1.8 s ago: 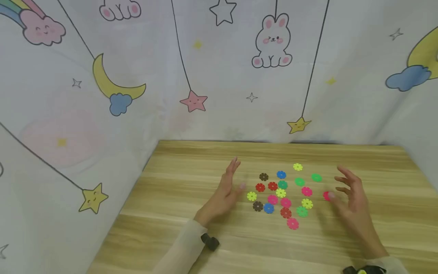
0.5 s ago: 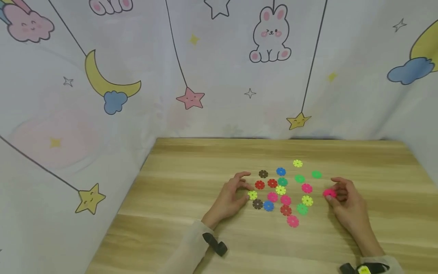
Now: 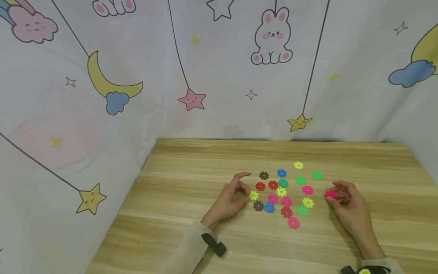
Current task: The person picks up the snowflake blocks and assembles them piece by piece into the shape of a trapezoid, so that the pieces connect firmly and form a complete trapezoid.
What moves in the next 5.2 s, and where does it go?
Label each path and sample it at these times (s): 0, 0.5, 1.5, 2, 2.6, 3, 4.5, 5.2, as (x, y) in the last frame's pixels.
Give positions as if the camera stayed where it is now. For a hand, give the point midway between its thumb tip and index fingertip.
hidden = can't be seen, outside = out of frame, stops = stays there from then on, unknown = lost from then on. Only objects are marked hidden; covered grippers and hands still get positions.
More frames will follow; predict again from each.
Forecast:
pink snowflake block: (331, 195) (331, 194) (314, 189) (295, 187) (283, 190) (281, 190) (265, 180) (267, 182)
yellow snowflake block: (254, 196) (252, 194) (254, 189) (261, 187) (272, 190) (272, 191) (260, 184) (258, 183)
left hand: (245, 186) (251, 185) (252, 184) (258, 183) (267, 185) (268, 185) (262, 178) (262, 180)
right hand: (325, 188) (325, 188) (308, 188) (292, 187) (281, 192) (278, 192) (305, 177) (298, 184)

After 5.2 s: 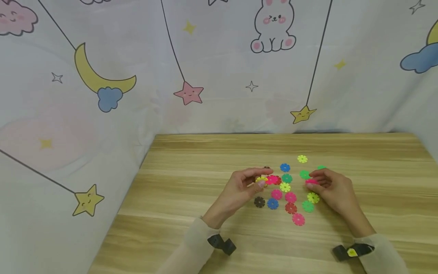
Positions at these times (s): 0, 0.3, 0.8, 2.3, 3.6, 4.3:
pink snowflake block: (270, 180) (270, 180) (275, 184) (278, 194) (274, 190) hidden
yellow snowflake block: (261, 180) (260, 180) (264, 184) (267, 193) (264, 191) (260, 195)
pink snowflake block: (311, 182) (304, 183) (291, 184) (287, 190) (284, 186) (281, 190)
left hand: (265, 177) (265, 177) (268, 183) (277, 192) (276, 186) (275, 187)
right hand: (302, 179) (297, 179) (287, 183) (281, 192) (283, 186) (285, 186)

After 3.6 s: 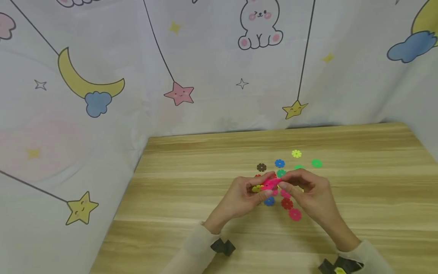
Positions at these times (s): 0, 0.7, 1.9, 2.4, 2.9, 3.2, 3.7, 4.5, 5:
pink snowflake block: (268, 186) hidden hidden (264, 192) (262, 191) (262, 191) (262, 193) (263, 196) (264, 197)
yellow snowflake block: (257, 188) (253, 192) hidden (257, 199) (256, 198) (256, 199) (255, 200) (256, 203) (257, 204)
pink snowflake block: (275, 183) (272, 188) (272, 187) (270, 186) (269, 184) (269, 185) (270, 187) (271, 190) (272, 192)
light green snowflake block: (317, 164) (317, 164) (317, 163) (316, 165) (300, 168) (294, 172) (287, 177) (278, 184) (279, 187)
right hand: (276, 183) (278, 182) (311, 161) (309, 163) (294, 165) (289, 169) (283, 176) (274, 184) (274, 185)

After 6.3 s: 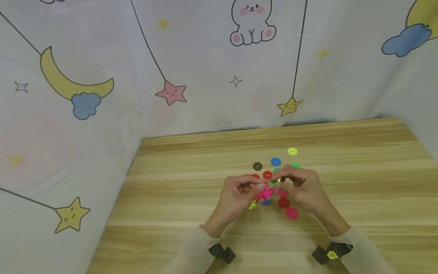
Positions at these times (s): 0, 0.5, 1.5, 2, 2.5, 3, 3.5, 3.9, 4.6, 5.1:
pink snowflake block: (267, 192) (261, 199) (259, 196) stops
light green snowflake block: (296, 166) (296, 166) (296, 166) (296, 166) (296, 170) (294, 170) (290, 173) (286, 174) (279, 185) (277, 187)
left hand: (261, 185) (266, 183) (267, 184) stops
right hand: (269, 184) (265, 191) (293, 165) (291, 164) (288, 167) (286, 170) (285, 171) (283, 172) (275, 184) (274, 187)

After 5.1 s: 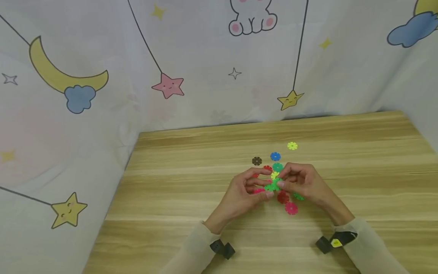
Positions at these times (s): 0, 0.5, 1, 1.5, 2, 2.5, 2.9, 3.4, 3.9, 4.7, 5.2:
pink snowflake block: hidden hidden hidden (251, 189) (250, 185) (240, 181) stops
yellow snowflake block: hidden hidden hidden (245, 194) (243, 190) (234, 187) stops
pink snowflake block: (259, 191) (259, 188) (259, 186) (260, 184) (260, 180) (249, 176) stops
light green snowflake block: (270, 188) (268, 187) (271, 182) (268, 179) (269, 174) (257, 169) (256, 169) (257, 170) (257, 169) stops
light green snowflake block: (276, 183) (275, 183) (276, 178) (275, 174) (275, 167) (265, 162) (264, 162) (265, 164) (265, 163) stops
teal snowflake block: (278, 167) (278, 167) (278, 167) (278, 167) (278, 167) (278, 167) (278, 167) (278, 166) (282, 163) (281, 157) (277, 161)
left hand: (268, 183) (268, 180) (267, 175) (261, 166) (270, 157) (259, 152) (258, 153) (259, 154) stops
right hand: (274, 182) (273, 184) (273, 176) (274, 173) (275, 166) (280, 160) (272, 165) (272, 164) (275, 161) (279, 156) (275, 161)

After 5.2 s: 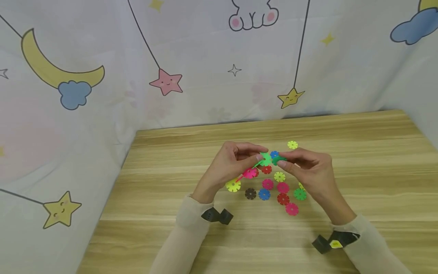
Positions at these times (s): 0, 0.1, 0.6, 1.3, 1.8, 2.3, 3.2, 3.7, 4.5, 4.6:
pink snowflake block: (240, 179) (240, 179) (242, 180) (244, 180) (241, 189) (233, 186) stops
yellow snowflake block: (233, 185) (233, 185) (233, 187) (236, 188) (236, 196) (228, 193) stops
pink snowflake block: (250, 173) (250, 173) (251, 175) (254, 175) (248, 182) (240, 181) stops
light green snowflake block: (266, 159) (265, 159) (268, 162) (269, 161) (260, 163) (252, 161) stops
teal snowflake block: (278, 160) (278, 160) (275, 161) (278, 159) (271, 164) (265, 163) stops
yellow snowflake block: (280, 177) (280, 177) (280, 177) (280, 177) (280, 177) (280, 177) (280, 175) (281, 175) (281, 168) (281, 166)
right hand: (275, 160) (275, 160) (273, 164) (274, 160) (269, 167) (281, 155) (272, 172) (270, 173) (274, 165) (274, 164)

